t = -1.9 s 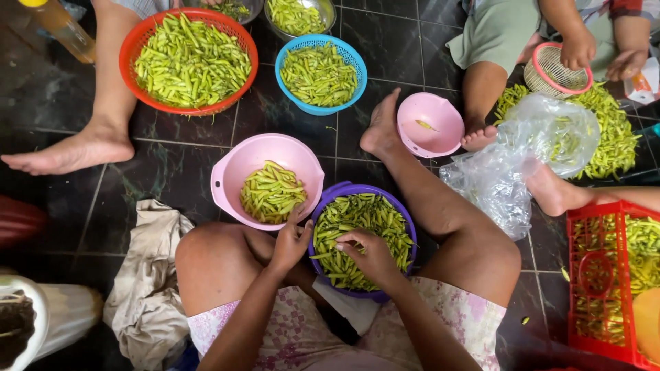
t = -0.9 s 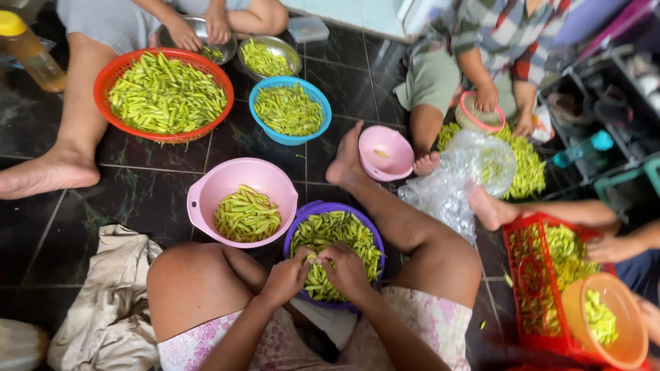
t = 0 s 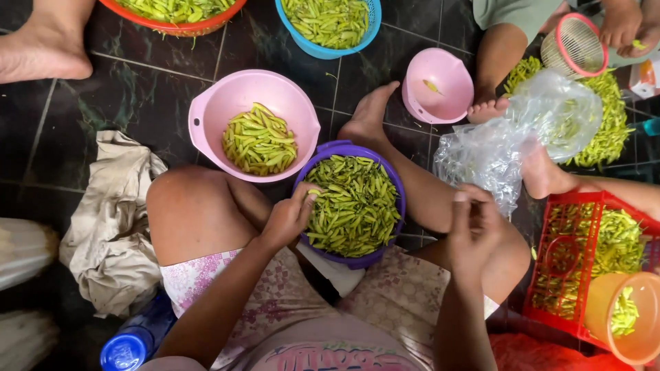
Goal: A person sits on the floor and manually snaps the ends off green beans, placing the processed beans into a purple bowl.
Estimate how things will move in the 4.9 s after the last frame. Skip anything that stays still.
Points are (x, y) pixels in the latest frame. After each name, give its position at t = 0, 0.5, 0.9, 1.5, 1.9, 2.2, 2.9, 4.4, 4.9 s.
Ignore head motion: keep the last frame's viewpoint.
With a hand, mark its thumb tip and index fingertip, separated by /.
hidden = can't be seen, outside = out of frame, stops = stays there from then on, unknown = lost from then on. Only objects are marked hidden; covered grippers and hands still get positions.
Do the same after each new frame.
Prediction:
green bean: (315, 192) (301, 181) (308, 181) (306, 180) (307, 182) (307, 182) (307, 186) hidden hidden
green bean: hidden hidden hidden hidden hidden hidden hidden (303, 217) (331, 195)
left hand: (311, 195)/(317, 189) (298, 185)/(306, 180) (304, 183)/(312, 180) (304, 183)/(312, 178) (304, 186)/(310, 179) (305, 187)/(311, 180) (305, 188)/(312, 182) (280, 170)/(293, 164) (322, 197)/(339, 190)
right hand: (461, 194)/(460, 190) (407, 166)/(409, 149) (378, 172)/(378, 160) (372, 168)/(370, 161) (364, 170)/(365, 162) (365, 179)/(363, 177) (367, 188)/(364, 186) (312, 221)/(301, 203) (326, 200)/(322, 184)

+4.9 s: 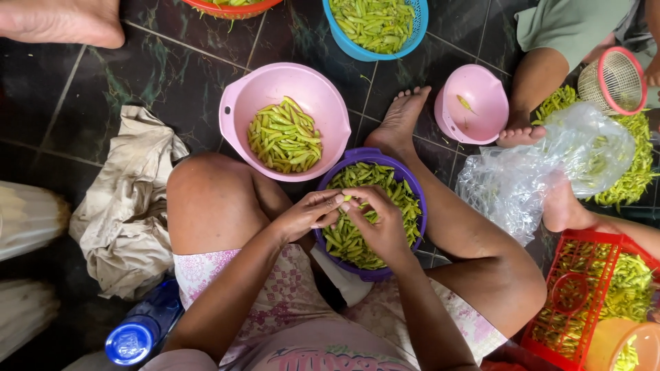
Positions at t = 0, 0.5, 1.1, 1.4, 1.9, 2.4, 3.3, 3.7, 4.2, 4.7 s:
green bean: hidden hidden hidden (382, 199) (346, 197) (350, 202) (326, 179) (319, 172) (306, 161) hidden
left hand: (338, 199)/(355, 193) (311, 176)/(334, 173) (301, 170)/(326, 169) (319, 177)/(346, 183) (334, 191)/(342, 199) (338, 200)/(337, 210) (314, 178)/(321, 184) (306, 172)/(315, 178) (296, 166)/(302, 163) (311, 173)/(313, 152)
right hand: (346, 204)/(344, 186) (369, 170)/(368, 155) (397, 209)/(397, 202) (402, 198)/(403, 193) (357, 200)/(356, 195) (361, 211)/(358, 213) (407, 192)/(406, 184) (392, 186)/(394, 182) (384, 184)/(389, 179) (407, 188)/(405, 181)

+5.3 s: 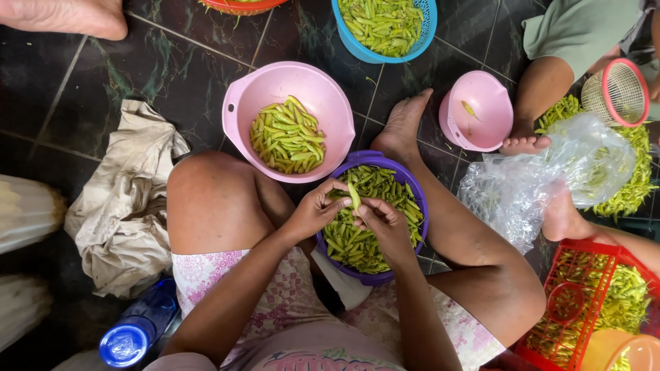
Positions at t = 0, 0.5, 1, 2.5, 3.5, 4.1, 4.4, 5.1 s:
left hand: (345, 200)/(350, 191) (345, 197)/(346, 197) (342, 196)/(354, 197) (315, 183)/(323, 153) (310, 183)/(318, 149) (316, 181)/(329, 153) (318, 178)/(331, 147) (313, 182)/(320, 151)
right hand: (361, 210)/(358, 201) (353, 215)/(349, 217) (348, 217)/(349, 220) (384, 194)/(378, 175) (374, 182)/(370, 168) (362, 178)/(353, 169) (359, 181)/(357, 188) (346, 174)/(353, 175)

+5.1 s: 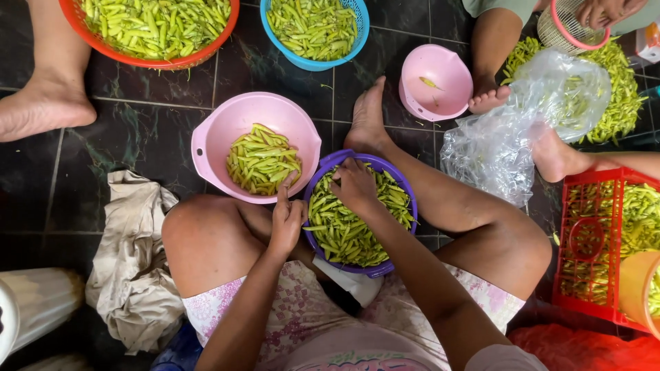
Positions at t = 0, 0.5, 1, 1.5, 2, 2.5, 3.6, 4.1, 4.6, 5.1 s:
green bean: hidden hidden hidden hidden hidden hidden (399, 203) (370, 201) (327, 203) (326, 211)
left hand: (297, 202)/(295, 171) (289, 199)/(281, 168) (298, 205)/(293, 176) (314, 211)/(324, 187) (318, 203)/(329, 197) (317, 204)/(329, 205) (279, 186)/(281, 166) (290, 190)/(281, 165) (321, 204)/(328, 191) (319, 206)/(329, 200)
right hand: (332, 183)/(339, 182) (331, 162)/(326, 149) (348, 194)/(341, 193) (342, 202)/(335, 193) (334, 210)/(330, 200) (330, 211)/(329, 211) (395, 203)/(397, 192) (376, 206)/(375, 190) (335, 212)/(332, 202) (331, 219)/(331, 225)

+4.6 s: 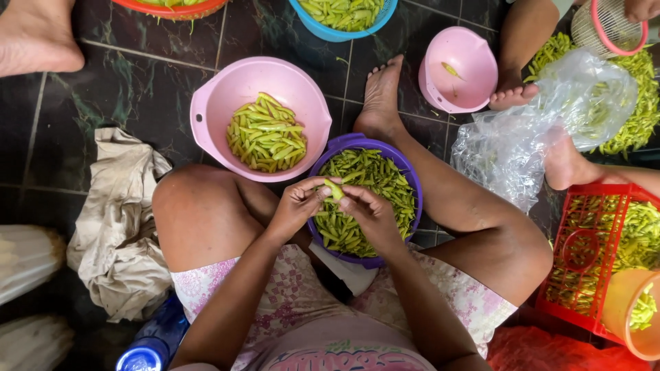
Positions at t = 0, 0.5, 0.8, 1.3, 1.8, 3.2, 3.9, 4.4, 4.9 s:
green bean: (334, 190) (334, 198) (336, 203) (304, 164) hidden hidden hidden hidden hidden
green bean: hidden hidden hidden hidden (351, 186) (313, 169) hidden hidden hidden
left hand: (329, 190)/(337, 177) (327, 193)/(338, 187) (329, 193)/(340, 188) (296, 166)/(304, 152) (329, 191)/(331, 165) (304, 168)/(312, 163) (289, 163)/(270, 138) (331, 189)/(335, 170) (331, 188)/(336, 187)
right hand: (342, 201)/(339, 189) (339, 208)/(337, 213) (344, 225)/(338, 223) (347, 183)/(339, 171) (369, 182)/(367, 173) (360, 177)/(360, 161) (359, 194)/(361, 182) (361, 183)/(362, 180) (361, 196)/(355, 195)

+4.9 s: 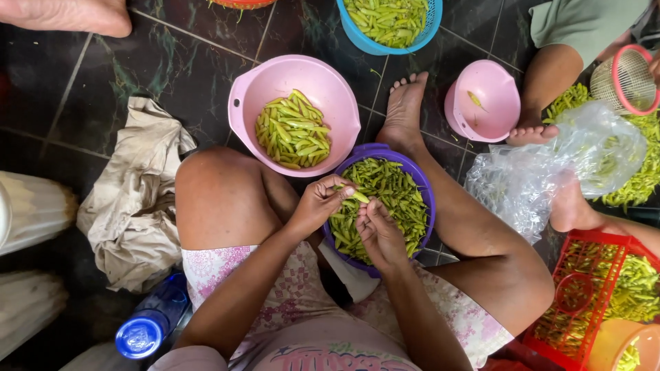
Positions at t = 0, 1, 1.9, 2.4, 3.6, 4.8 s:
green bean: (357, 195) (338, 172) hidden hidden hidden hidden
left hand: (350, 191)/(354, 191) (330, 171)/(331, 168) (349, 195)/(354, 178) (326, 177)/(327, 156) (349, 193)/(354, 190) (355, 196)/(360, 178)
right hand: (374, 204)/(368, 203) (371, 205)/(366, 197) (391, 216)/(380, 212) (352, 219)/(343, 209) (367, 192)/(364, 190) (370, 207)/(374, 203)

